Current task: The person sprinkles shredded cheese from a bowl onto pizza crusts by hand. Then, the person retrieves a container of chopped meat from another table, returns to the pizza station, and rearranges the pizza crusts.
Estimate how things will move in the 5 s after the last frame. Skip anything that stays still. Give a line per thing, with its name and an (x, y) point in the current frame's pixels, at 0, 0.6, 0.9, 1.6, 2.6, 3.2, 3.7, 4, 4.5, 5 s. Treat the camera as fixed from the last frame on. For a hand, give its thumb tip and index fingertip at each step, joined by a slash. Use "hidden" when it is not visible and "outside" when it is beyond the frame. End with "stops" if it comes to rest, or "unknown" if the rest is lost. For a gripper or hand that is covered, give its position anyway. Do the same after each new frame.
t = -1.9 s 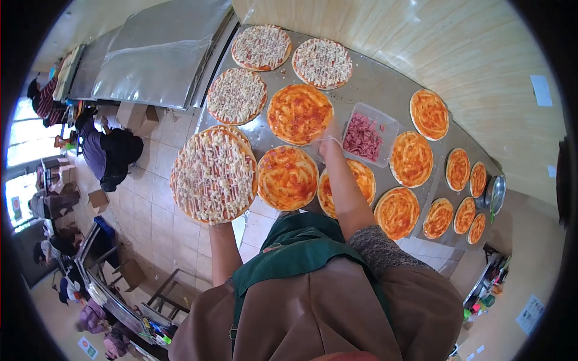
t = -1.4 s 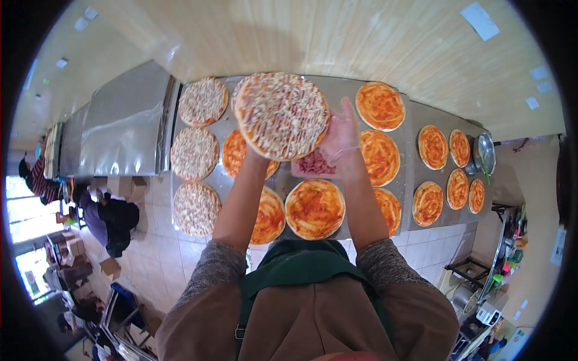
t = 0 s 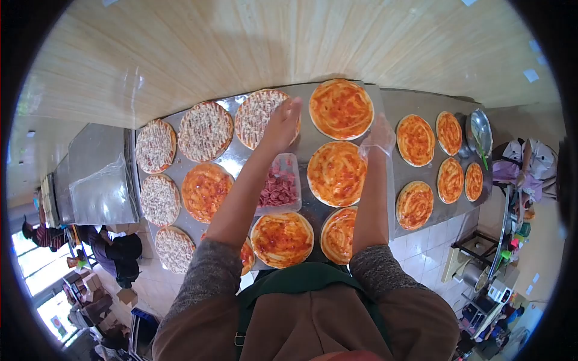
sauce-covered pizza crust: (341, 109) (342, 109) (353, 108) hidden hidden hidden hidden hidden hidden (175, 253)
cheese-topped pizza: (175, 250) (175, 250) (175, 250) (174, 254) (181, 244) (182, 246) (176, 254) (158, 275) (161, 319) (158, 298)
left hand: (296, 102)/(286, 99) (331, 79)/(305, 87) (315, 64)/(321, 86) (174, 279)/(176, 272) (169, 270)/(170, 258) (165, 269)/(166, 257) (159, 274)/(159, 259) (148, 299)/(145, 282) (152, 336)/(146, 320) (146, 321)/(145, 303)
right hand: (369, 116)/(376, 114) (381, 106)/(366, 102) (392, 120)/(378, 108) unknown

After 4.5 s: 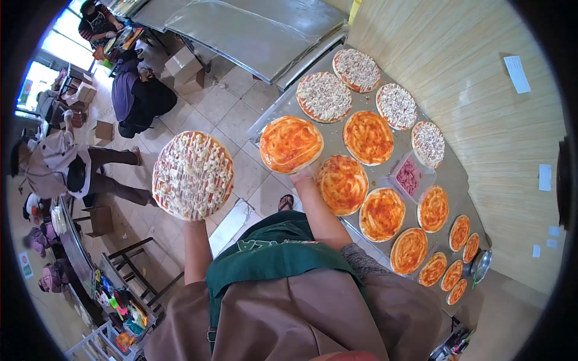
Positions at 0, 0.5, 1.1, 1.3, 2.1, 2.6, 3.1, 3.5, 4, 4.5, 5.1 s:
cheese-topped pizza: (192, 176) (240, 154) (441, 205) (461, 212) (456, 176) stops
left hand: (165, 181)/(185, 157) (209, 157)/(238, 139) (445, 173)/(447, 170) (450, 175)/(450, 171) (420, 163)/(418, 158) (461, 218)/(465, 203) (379, 226)/(383, 241) (340, 237)/(350, 227) (316, 253)/(316, 220) (346, 266)/(365, 252) (368, 257)/(375, 240)

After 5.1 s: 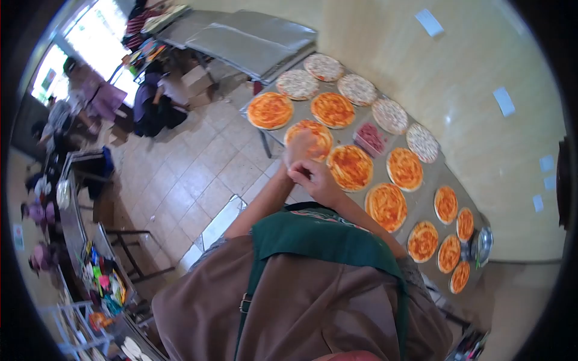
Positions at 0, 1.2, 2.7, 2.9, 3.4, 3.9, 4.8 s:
left hand: (316, 152)/(319, 138) (224, 82)/(247, 72) (222, 95)/(236, 88) (220, 99)/(234, 91) (220, 100)/(234, 91) (219, 103)/(232, 93) (252, 90)/(269, 85)
right hand: (293, 174)/(293, 173) (363, 136)/(369, 130) (397, 120)/(390, 127) (397, 117)/(391, 125) (397, 116)/(391, 125) (397, 117)/(391, 125) (388, 121)/(383, 123)

